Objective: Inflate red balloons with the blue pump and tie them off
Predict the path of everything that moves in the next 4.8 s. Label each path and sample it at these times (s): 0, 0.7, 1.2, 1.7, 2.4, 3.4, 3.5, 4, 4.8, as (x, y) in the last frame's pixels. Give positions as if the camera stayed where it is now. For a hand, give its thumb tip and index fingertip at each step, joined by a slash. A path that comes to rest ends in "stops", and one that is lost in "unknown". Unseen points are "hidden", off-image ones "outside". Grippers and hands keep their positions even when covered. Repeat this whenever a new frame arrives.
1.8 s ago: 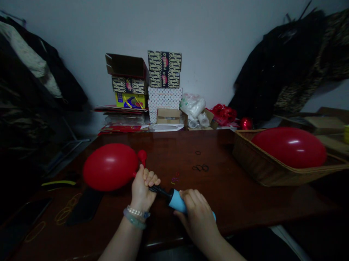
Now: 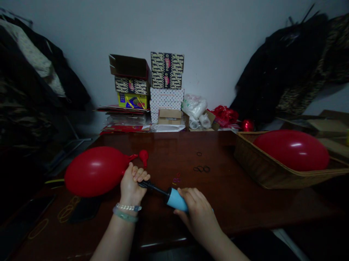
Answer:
red balloon: (96, 171) (117, 173) (89, 170) (105, 173) (88, 174) (103, 183) (99, 182) (87, 185) (107, 176)
left hand: (135, 162)/(132, 176) (147, 164)/(148, 178) (130, 161)/(130, 174) (140, 164)/(140, 177) (131, 163)/(132, 176) (143, 165)/(145, 180) (137, 164)/(140, 179) (131, 164)/(133, 178) (144, 164)/(145, 179)
right hand: (179, 210)/(177, 192) (180, 208)/(179, 192) (180, 208)/(179, 191) (182, 206)/(181, 190) (180, 204)/(180, 189) (178, 204)/(178, 189) (178, 203)/(179, 189) (184, 202)/(184, 187) (177, 206)/(178, 189)

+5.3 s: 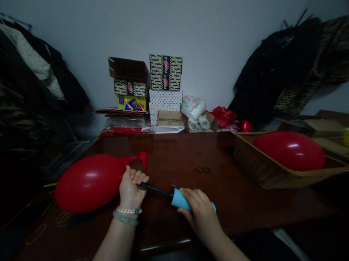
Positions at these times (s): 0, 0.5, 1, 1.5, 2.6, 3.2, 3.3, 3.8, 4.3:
red balloon: (90, 183) (110, 179) (96, 176) (103, 180) (97, 188) (107, 176) (103, 180) (95, 181) (108, 174)
blue and black hand pump: (171, 196) (178, 197) (173, 195) (176, 196) (177, 194) (176, 198) (175, 197) (175, 194) (176, 202)
left hand: (131, 165)/(131, 178) (146, 168)/(147, 182) (137, 164)/(138, 179) (140, 165)/(141, 180) (136, 166)/(137, 180) (146, 166)/(148, 182) (142, 164)/(144, 181) (136, 163)/(137, 179) (146, 169)/(148, 185)

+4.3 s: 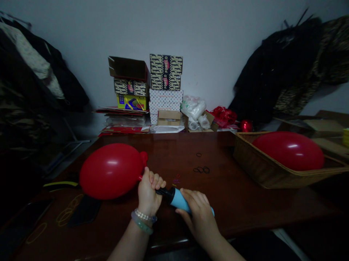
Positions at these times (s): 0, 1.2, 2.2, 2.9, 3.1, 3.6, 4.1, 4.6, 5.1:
red balloon: (111, 171) (107, 176) (108, 175) (100, 177) (109, 174) (92, 178) (108, 175) (91, 177) (108, 174)
blue and black hand pump: (178, 199) (178, 195) (174, 197) (178, 194) (174, 198) (174, 190) (174, 197) (174, 191) (174, 197)
left hand: (149, 166)/(150, 182) (148, 164)/(149, 180) (148, 167)/(147, 181) (143, 163)/(142, 178) (147, 167)/(147, 183) (138, 162)/(136, 176) (146, 166)/(144, 181) (137, 162)/(135, 176) (145, 167)/(145, 181)
right hand: (179, 208)/(180, 192) (180, 206)/(181, 189) (175, 206)/(176, 191) (184, 205)/(184, 190) (177, 208)/(178, 192) (184, 203)/(184, 187) (178, 208)/(178, 192) (185, 205)/(185, 188) (175, 208)/(176, 191)

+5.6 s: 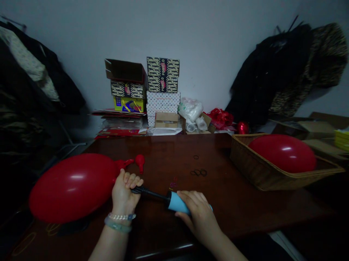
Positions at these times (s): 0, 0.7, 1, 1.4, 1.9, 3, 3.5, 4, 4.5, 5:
red balloon: (75, 188) (96, 184) (87, 186) (84, 189) (93, 184) (96, 185) (83, 189) (90, 188) (87, 186) (84, 190)
left hand: (127, 168)/(125, 183) (141, 173)/(141, 190) (136, 169)/(135, 186) (134, 168)/(132, 184) (138, 172)/(139, 189) (141, 172)/(141, 188) (133, 168)/(133, 184) (138, 170)/(138, 186) (134, 169)/(134, 185) (134, 167)/(133, 183)
right hand: (178, 213)/(178, 195) (173, 217)/(173, 199) (175, 214)/(176, 195) (179, 211)/(179, 194) (171, 216)/(172, 198) (173, 215)/(173, 197) (177, 213)/(177, 194) (176, 213)/(175, 195) (176, 214)/(176, 195) (181, 210)/(180, 192)

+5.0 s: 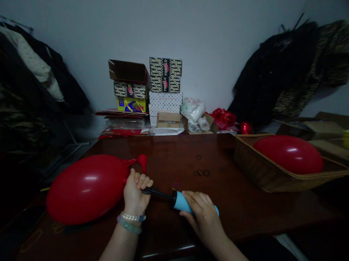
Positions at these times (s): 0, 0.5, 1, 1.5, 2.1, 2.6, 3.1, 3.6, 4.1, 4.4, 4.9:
red balloon: (88, 189) (99, 183) (84, 187) (101, 184) (82, 189) (97, 184) (88, 189) (96, 186) (95, 188) (90, 186) (96, 187)
left hand: (137, 168)/(136, 183) (141, 172)/(143, 189) (132, 168)/(132, 183) (144, 173)/(144, 189) (133, 169)/(133, 183) (143, 173)/(143, 188) (135, 168)/(136, 183) (139, 170)/(139, 185) (143, 171)/(145, 186) (133, 168)/(135, 184) (142, 171)/(143, 186)
right hand: (182, 211)/(182, 193) (174, 217)/(175, 198) (184, 212)/(183, 194) (174, 216)/(175, 198) (182, 213)/(181, 194) (175, 215)/(175, 197) (180, 212)/(179, 193) (178, 212)/(178, 194) (175, 212)/(175, 194) (181, 213)/(180, 194) (176, 212)/(176, 194)

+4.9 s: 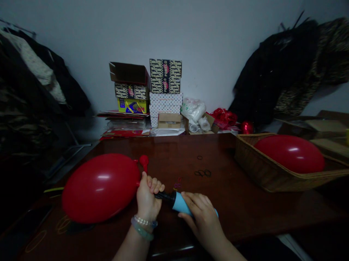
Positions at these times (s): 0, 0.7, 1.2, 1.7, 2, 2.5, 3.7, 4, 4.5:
red balloon: (101, 188) (83, 191) (105, 185) (85, 190) (93, 190) (99, 188) (94, 189) (79, 191) (103, 188)
blue and black hand pump: (178, 202) (177, 196) (177, 206) (176, 196) (178, 198) (177, 202) (177, 198) (176, 196) (178, 203)
left hand: (146, 171)/(148, 187) (137, 168)/(138, 181) (146, 173)/(148, 189) (135, 168)/(137, 183) (139, 168)/(140, 183) (145, 171)/(146, 187) (139, 167)/(142, 184) (136, 168)/(139, 183) (148, 172)/(149, 188)
right hand: (182, 213)/(181, 195) (189, 209)/(187, 191) (180, 217)/(179, 198) (189, 211)/(187, 192) (187, 211)/(186, 192) (183, 213)/(181, 194) (184, 211)/(183, 192) (190, 208)/(188, 191) (181, 215)/(181, 195)

